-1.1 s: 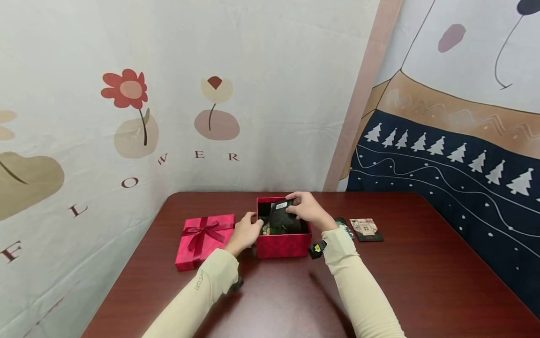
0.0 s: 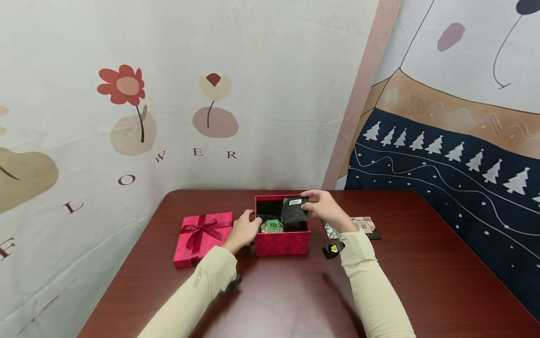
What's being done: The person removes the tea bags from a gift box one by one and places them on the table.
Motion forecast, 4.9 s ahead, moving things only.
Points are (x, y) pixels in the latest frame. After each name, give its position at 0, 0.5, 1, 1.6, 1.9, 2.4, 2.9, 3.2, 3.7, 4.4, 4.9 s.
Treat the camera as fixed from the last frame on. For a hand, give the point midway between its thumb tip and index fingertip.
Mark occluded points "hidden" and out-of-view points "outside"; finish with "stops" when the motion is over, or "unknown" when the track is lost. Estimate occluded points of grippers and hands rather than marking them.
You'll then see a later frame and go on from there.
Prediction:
black tea bag with barcode label: (294, 210) (305, 213) (315, 213) (326, 216) (331, 222) (339, 232) (344, 242) (346, 244) (346, 248) stops
right hand: (294, 201) (306, 203) (318, 205) (328, 209) (332, 214) (339, 224) (344, 233) (345, 235) (344, 238) stops

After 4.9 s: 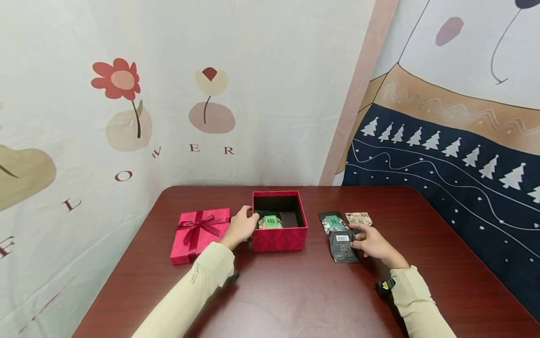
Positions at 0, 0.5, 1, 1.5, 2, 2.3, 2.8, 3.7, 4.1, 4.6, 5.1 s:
right hand: (342, 235) (346, 236) (348, 236) (353, 229) (344, 217) (328, 205) (298, 196) (267, 196) (262, 198) (261, 203) (262, 206)

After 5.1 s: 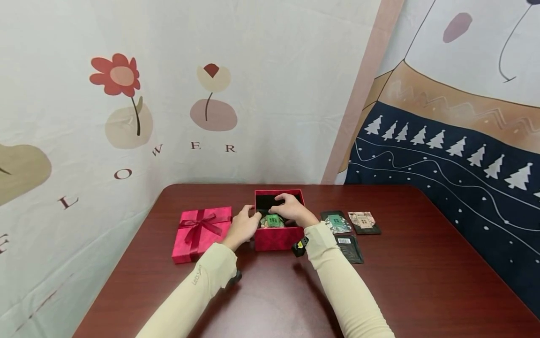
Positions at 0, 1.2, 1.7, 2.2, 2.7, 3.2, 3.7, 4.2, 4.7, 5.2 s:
light green patterned tea bag: (273, 221) (270, 221) (270, 221) (270, 221) (270, 222) (270, 221) (269, 219) (271, 218) (272, 215) (273, 210)
right hand: (264, 205) (264, 209) (264, 207) (264, 207) (264, 208) (267, 207) (268, 210) (270, 208) (267, 203) (271, 195)

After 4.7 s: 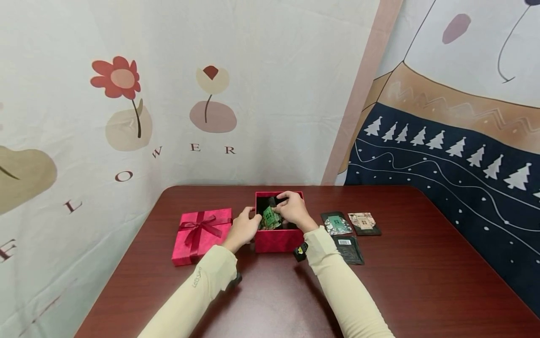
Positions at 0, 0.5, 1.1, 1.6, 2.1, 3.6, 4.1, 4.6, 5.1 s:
light green patterned tea bag: (272, 216) (274, 211) (287, 207) (306, 208) (338, 216) (376, 244) (377, 247) (378, 251) (379, 253)
right hand: (267, 204) (271, 196) (287, 192) (310, 194) (345, 202) (383, 233) (384, 235) (385, 241) (386, 243)

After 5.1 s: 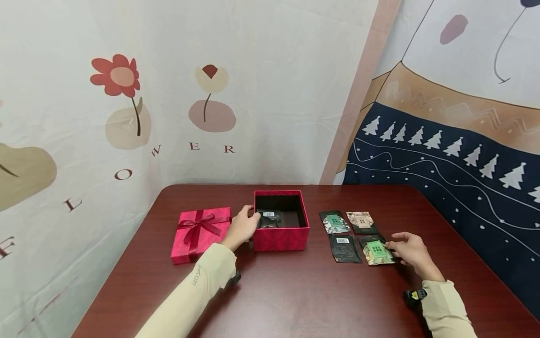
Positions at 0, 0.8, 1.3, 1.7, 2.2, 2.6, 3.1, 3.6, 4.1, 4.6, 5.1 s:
right hand: (384, 241) (387, 240) (378, 227) (359, 214) (332, 205) (317, 201) (293, 195) (275, 196) (267, 199) (265, 203) (263, 209)

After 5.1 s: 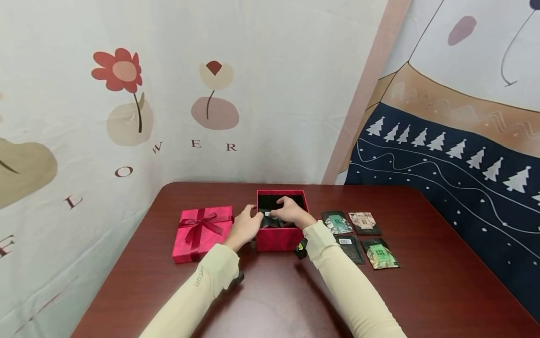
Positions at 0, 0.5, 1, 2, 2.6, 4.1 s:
black tea bag with barcode label: (271, 221) (271, 220) (271, 219) (271, 216) (273, 212) (322, 195)
right hand: (266, 209) (267, 208) (266, 206) (266, 210) (269, 207) (326, 192)

